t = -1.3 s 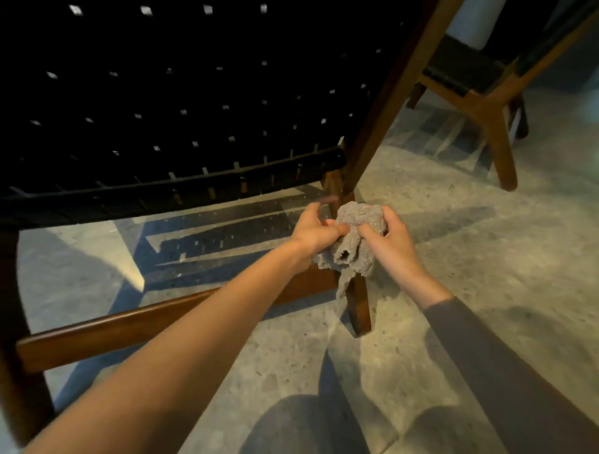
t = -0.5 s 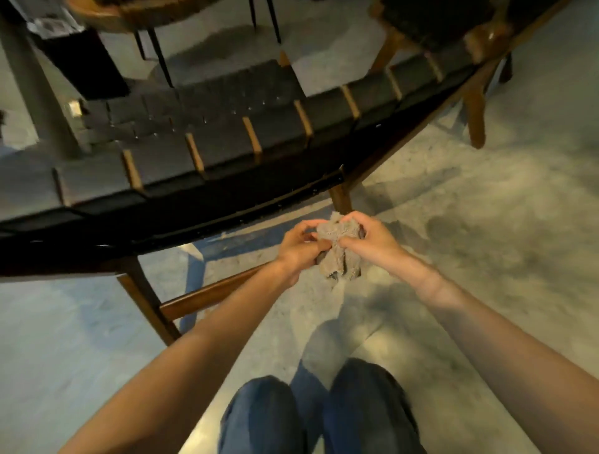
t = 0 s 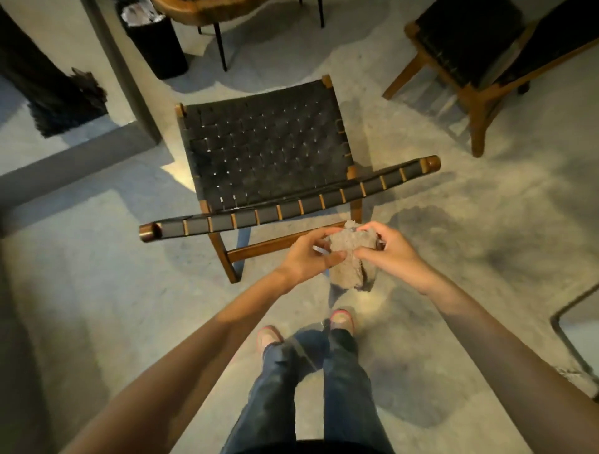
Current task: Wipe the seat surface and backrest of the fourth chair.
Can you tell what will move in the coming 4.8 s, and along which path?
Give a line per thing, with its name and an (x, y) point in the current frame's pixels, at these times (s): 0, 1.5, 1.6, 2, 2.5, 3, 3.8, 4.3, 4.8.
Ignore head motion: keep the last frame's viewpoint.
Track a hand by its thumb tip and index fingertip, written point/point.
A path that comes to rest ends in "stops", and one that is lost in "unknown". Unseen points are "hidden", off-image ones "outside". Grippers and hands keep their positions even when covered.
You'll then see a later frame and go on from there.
gray textured cleaning cloth: (353, 255) outside outside (5, 68) (72, 66) (92, 105) (192, 153) (180, 165) (181, 161)
left hand: (342, 255)/(344, 233) outside outside outside (66, 35)/(79, 41) unknown
right hand: (352, 252)/(351, 233) outside outside (5, 56)/(28, 52) (91, 70)/(92, 72) (105, 103)/(110, 108) (195, 163)/(200, 167) (192, 165)/(193, 167) (198, 163)/(196, 170)

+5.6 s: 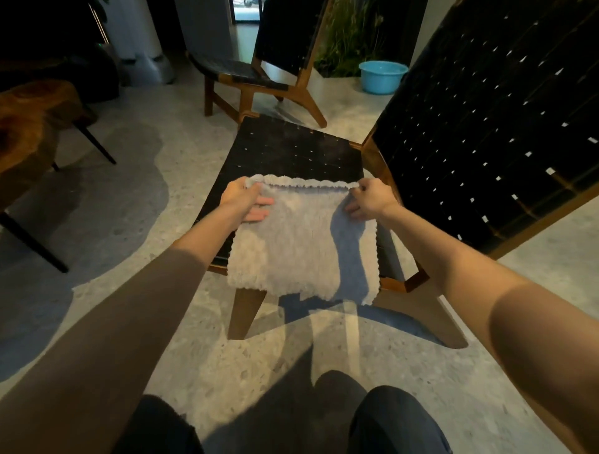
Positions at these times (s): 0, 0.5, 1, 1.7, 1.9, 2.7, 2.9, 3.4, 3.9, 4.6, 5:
gray textured cleaning cloth: (304, 241) (309, 220) (315, 225) (325, 243) (319, 246) (376, 265) (448, 276) outside outside (481, 255) (426, 298)
left hand: (259, 182)/(259, 185) (271, 206)/(272, 198) (259, 233)/(279, 213) (315, 267)/(321, 279) (305, 227)/(309, 222) (352, 250)/(362, 234) (420, 241)/(425, 228) (575, 187)/outside (528, 205)/(568, 152) (390, 269)/(414, 249) (374, 274)/(382, 260)
right hand: (352, 191)/(349, 192) (360, 214)/(350, 212) (365, 246)/(356, 227) (350, 237)/(348, 234) (334, 244)/(350, 236) (402, 264)/(403, 252) (477, 269)/(487, 267) outside outside (463, 250)/(518, 241) (412, 297)/(458, 277)

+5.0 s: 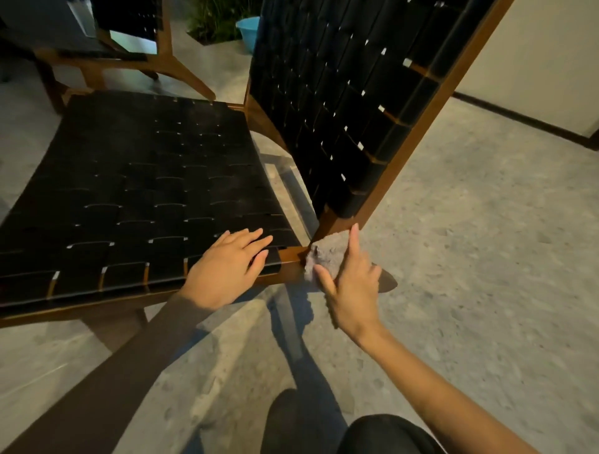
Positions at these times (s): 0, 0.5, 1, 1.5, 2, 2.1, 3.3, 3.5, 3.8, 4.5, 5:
gray textured cleaning cloth: (329, 257) (306, 246) (296, 278) (330, 311) (336, 299) (339, 304) (377, 282) (382, 284) (368, 277) (283, 272) (243, 284)
left hand: (266, 250)/(274, 230) (263, 254)/(268, 230) (261, 259)/(261, 244) (319, 316)/(310, 283) (316, 298)/(312, 285) (314, 301)/(308, 289) (373, 290)/(370, 286) (380, 293)/(377, 289) (363, 289)/(361, 283) (280, 287)/(273, 280) (237, 294)/(231, 289)
right hand: (315, 262)/(356, 223) (297, 257)/(304, 225) (290, 288)/(294, 257) (335, 314)/(337, 280) (344, 309)/(351, 298) (352, 303)/(362, 298) (382, 279)/(377, 262) (389, 280)/(382, 265) (373, 277)/(372, 261) (289, 271)/(286, 252) (244, 275)/(241, 256)

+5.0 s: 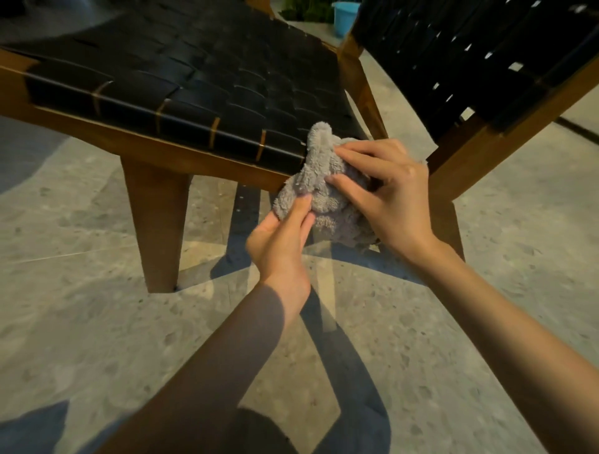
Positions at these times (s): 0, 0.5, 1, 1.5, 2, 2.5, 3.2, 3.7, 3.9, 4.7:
gray textured cleaning cloth: (323, 187) (176, 151) outside (117, 144) (143, 202) (161, 203) (163, 285) (159, 225) (157, 198) (162, 284)
left hand: (311, 199)/(302, 195) (160, 157)/(149, 160) outside (82, 152)/(62, 133) (114, 175)/(72, 158) (139, 195)/(121, 162) (149, 284)/(148, 268) (145, 218)/(114, 189) (144, 188)/(110, 154) (150, 280)/(150, 269)
right hand: (334, 170)/(335, 145) (167, 124)/(170, 89) outside (120, 146)/(113, 114) (167, 204)/(196, 191) (178, 201)/(185, 200) (165, 281)/(168, 277) (174, 219)/(170, 234) (176, 191)/(173, 218) (167, 281)/(165, 276)

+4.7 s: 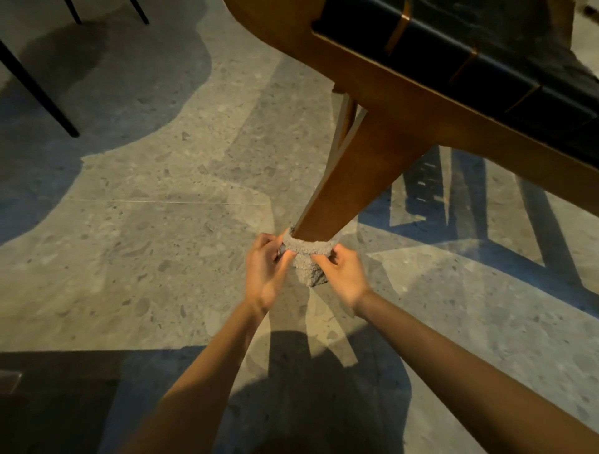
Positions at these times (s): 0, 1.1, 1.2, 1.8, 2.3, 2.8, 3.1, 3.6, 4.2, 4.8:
gray textured cleaning cloth: (307, 256) (365, 220) (365, 246) (416, 303) (381, 247) (340, 204) (350, 210) (340, 204) (340, 217) (299, 258)
left hand: (297, 248)/(298, 237) (359, 198)/(332, 157) (353, 224)/(337, 196) (385, 256)/(379, 250) (305, 184)/(309, 163) (306, 171)/(317, 153) (350, 193)/(338, 150) (327, 216)/(319, 166) (320, 237)/(314, 230) (271, 253)/(269, 250)
right hand: (311, 253)/(309, 246) (381, 198)/(402, 196) (378, 221)/(403, 204) (410, 284)/(402, 276) (403, 197)/(399, 187) (374, 172)/(380, 162) (368, 178)/(376, 158) (364, 180)/(386, 150) (351, 193)/(374, 169) (322, 245)/(325, 236)

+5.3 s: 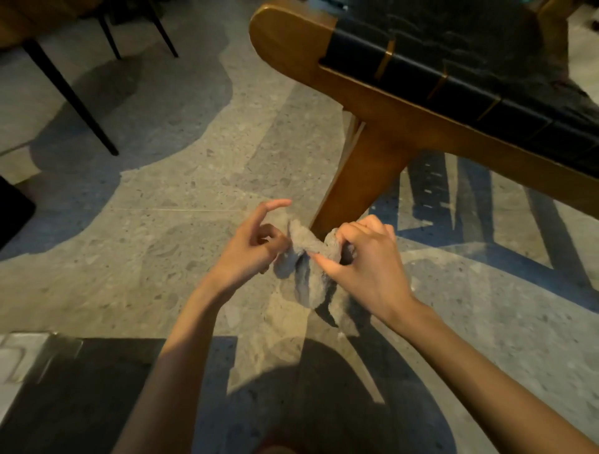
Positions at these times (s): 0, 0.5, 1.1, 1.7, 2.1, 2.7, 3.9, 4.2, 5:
gray textured cleaning cloth: (311, 267) (320, 241) (346, 213) (334, 225) (338, 223) (319, 279) (337, 247) (376, 195) outside
left hand: (288, 239)/(296, 204) (289, 195)/(295, 188) (347, 145)/(347, 122) (350, 157)/(357, 144) (348, 162)/(350, 144) (311, 241)/(314, 229) (318, 238)/(321, 222) (349, 183)/(338, 145) (578, 300)/outside
right hand: (310, 252)/(333, 256) (337, 238)/(343, 223) (353, 219)/(358, 207) (338, 231)/(340, 224) (350, 226)/(348, 216) (329, 263)/(326, 259) (356, 236)/(348, 235) (412, 197)/(404, 190) outside

